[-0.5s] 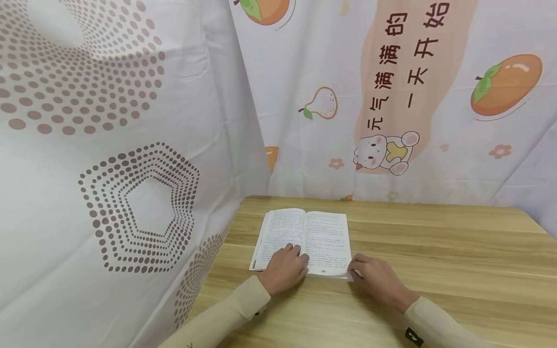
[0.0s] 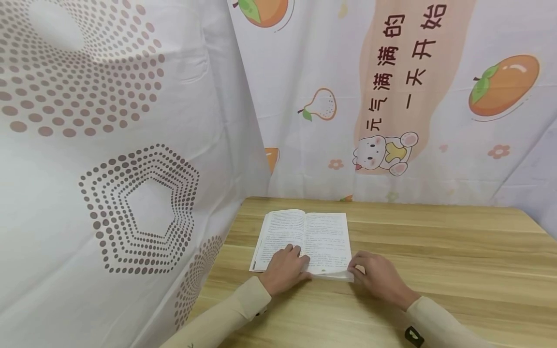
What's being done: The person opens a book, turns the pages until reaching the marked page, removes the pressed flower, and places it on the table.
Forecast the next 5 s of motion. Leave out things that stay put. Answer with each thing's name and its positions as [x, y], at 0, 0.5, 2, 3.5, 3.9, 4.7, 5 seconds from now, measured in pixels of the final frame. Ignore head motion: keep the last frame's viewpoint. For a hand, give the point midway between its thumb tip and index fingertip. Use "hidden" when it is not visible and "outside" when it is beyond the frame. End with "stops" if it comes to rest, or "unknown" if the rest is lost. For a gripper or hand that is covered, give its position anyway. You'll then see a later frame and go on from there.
left hand: [307, 275] [301, 265] [299, 268] [309, 275] [308, 273] [302, 255] [298, 257]
right hand: [349, 274] [350, 260] [349, 276] [349, 271] [349, 269] [349, 278] [350, 279]

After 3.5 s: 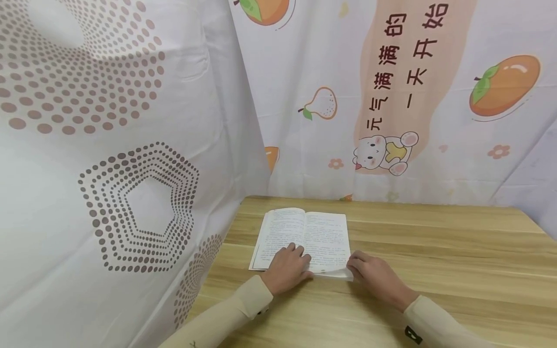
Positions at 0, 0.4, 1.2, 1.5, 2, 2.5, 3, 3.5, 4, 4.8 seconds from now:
left hand: [308, 274] [308, 272] [301, 254] [297, 256] [300, 266] [310, 276] [308, 271] [301, 263] [299, 262] [309, 275]

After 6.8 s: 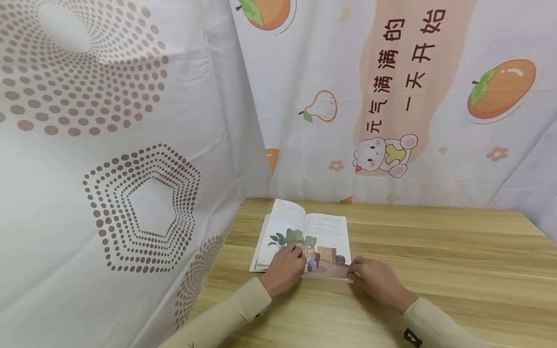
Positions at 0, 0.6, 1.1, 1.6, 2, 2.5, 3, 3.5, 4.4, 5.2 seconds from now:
left hand: [299, 265] [302, 267] [306, 271] [308, 275] [307, 275] [306, 268] [298, 253] [298, 261] [308, 274] [306, 268]
right hand: [350, 280] [347, 275] [347, 274] [347, 274] [347, 275] [351, 259] [348, 279] [349, 278] [350, 274] [351, 267]

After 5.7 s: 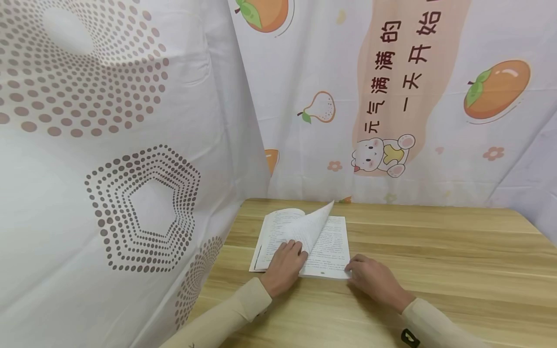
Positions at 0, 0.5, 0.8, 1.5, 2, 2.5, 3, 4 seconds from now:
left hand: [300, 260] [300, 267] [306, 273] [310, 274] [304, 257] [301, 265] [306, 272] [306, 268]
right hand: [348, 279] [349, 277] [348, 276] [348, 272] [350, 266] [348, 279] [348, 276] [348, 266]

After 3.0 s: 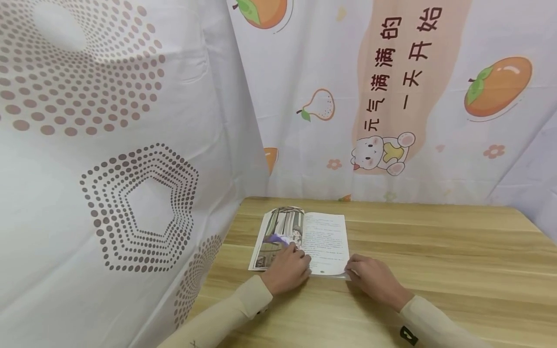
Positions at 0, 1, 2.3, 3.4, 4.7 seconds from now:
left hand: [306, 271] [306, 267] [309, 275] [305, 259] [311, 276]
right hand: [347, 275] [348, 265] [345, 271] [345, 262] [347, 274]

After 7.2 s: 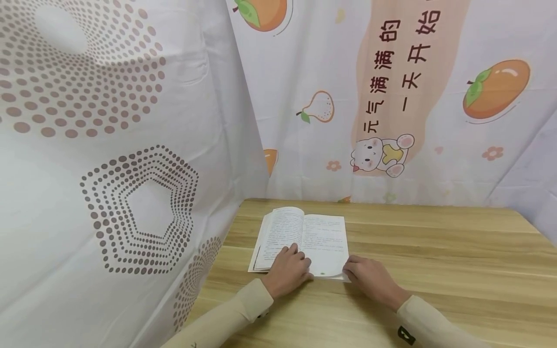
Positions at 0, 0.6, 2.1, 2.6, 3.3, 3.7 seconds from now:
left hand: [307, 278] [308, 277] [307, 275] [308, 276] [305, 264] [303, 263]

